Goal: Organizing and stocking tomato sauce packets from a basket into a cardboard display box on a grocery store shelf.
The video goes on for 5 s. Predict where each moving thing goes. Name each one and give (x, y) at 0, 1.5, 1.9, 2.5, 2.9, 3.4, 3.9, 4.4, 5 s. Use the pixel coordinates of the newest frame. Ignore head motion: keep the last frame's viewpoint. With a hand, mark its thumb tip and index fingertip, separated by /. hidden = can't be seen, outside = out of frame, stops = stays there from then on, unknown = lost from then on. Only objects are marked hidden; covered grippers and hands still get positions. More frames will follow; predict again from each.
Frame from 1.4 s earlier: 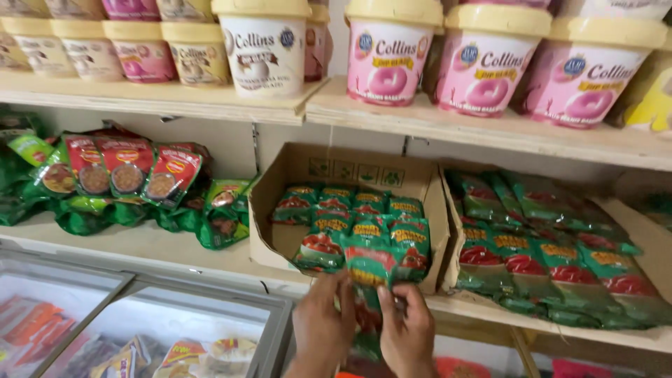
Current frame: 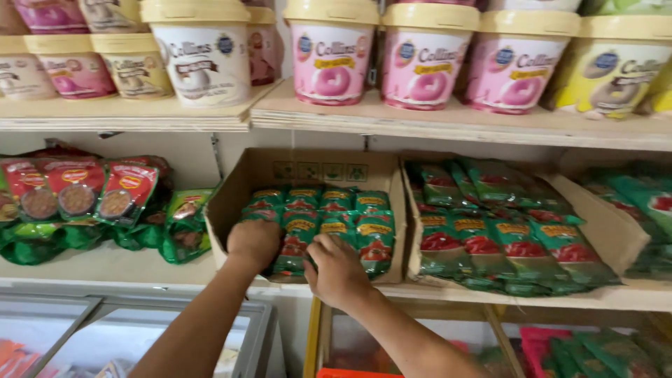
green tomato sauce packet: (296, 244) hidden hidden hidden hidden hidden hidden (271, 254) (271, 254)
large bunch of green tomato sauce packets: hidden outside outside outside outside (587, 373) outside outside (385, 373)
orange plastic basket: (357, 374) (357, 374) (357, 374) (357, 374) (357, 374) (357, 374) (357, 374) (357, 374) outside
left hand: (270, 234)/(266, 241) outside outside outside outside outside outside outside outside/(336, 372)
right hand: (306, 265)/(312, 253) outside outside/(613, 365) outside/(608, 375) outside outside/(614, 368) outside/(564, 369) outside outside

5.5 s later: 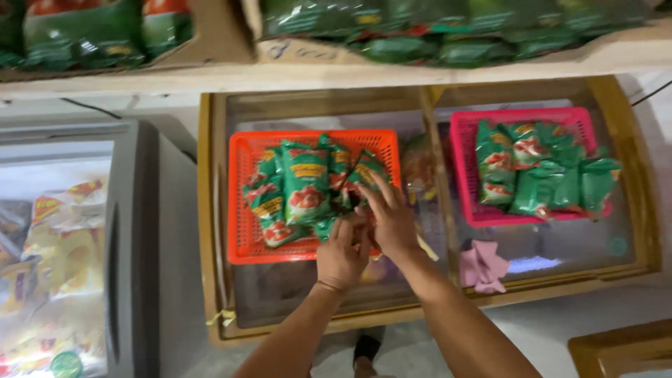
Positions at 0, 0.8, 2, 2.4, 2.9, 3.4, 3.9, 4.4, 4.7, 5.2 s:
small bunch of green tomato sauce packets: (541, 170) (514, 171) (506, 190) (480, 180) (300, 214) (296, 212) (306, 212) stops
green tomato sauce packet: hidden hidden hidden (501, 218) (501, 218) (501, 218) (501, 218) (502, 204) (492, 202) (509, 191)
pair of green tomato sauce packets: hidden hidden hidden hidden (544, 189) (544, 189) (544, 189) (542, 174) (528, 180) (542, 168)
left hand: (365, 235)/(362, 221) (512, 194)/(470, 154) (477, 167)/(469, 160) (446, 154)/(445, 145) (269, 215)/(261, 198) (262, 221)/(235, 198) (412, 232)/(401, 205) (506, 245)/(499, 195) (496, 239)/(491, 202) (502, 206)/(512, 186)
right hand: (369, 212)/(361, 185) (514, 202)/(555, 155) (551, 174)/(557, 182) (546, 161)/(551, 174) (315, 202)/(329, 203) (308, 206)/(321, 177) (415, 194)/(430, 171) (506, 208)/(546, 173) (500, 235)/(508, 188) (548, 182)/(553, 176)

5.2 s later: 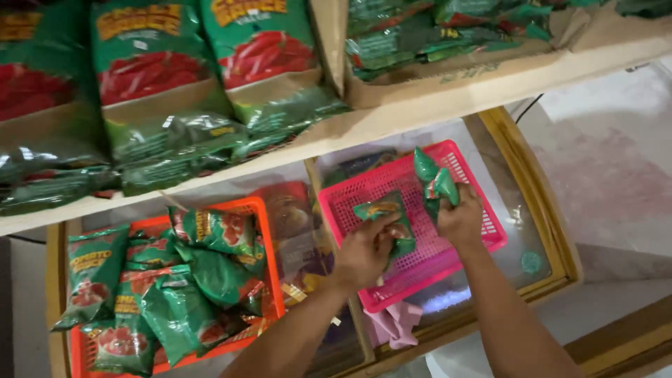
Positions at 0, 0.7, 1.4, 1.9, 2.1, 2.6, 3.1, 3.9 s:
green tomato sauce packet: (385, 223) (138, 257) (131, 272) (115, 275) stops
pair of green tomato sauce packets: (436, 184) (233, 215) (187, 241) (235, 264) (179, 308) (170, 273) (161, 265) (165, 251)
thin yellow price label strip: hidden hidden hidden hidden hidden hidden (138, 290) (170, 295)
left hand: (387, 236)/(395, 213) (166, 292)/(168, 256) (156, 302)/(141, 264) (150, 279)/(150, 255) (182, 262)/(197, 282) (113, 270)/(150, 269) (134, 298)/(136, 280) (162, 308)/(180, 304)
right hand: (446, 196)/(450, 189) (268, 228)/(264, 202) (205, 286)/(208, 247) (274, 237)/(258, 238) (205, 268)/(158, 293) (186, 266)/(181, 256) (176, 265)/(196, 241) (169, 295)/(176, 275)

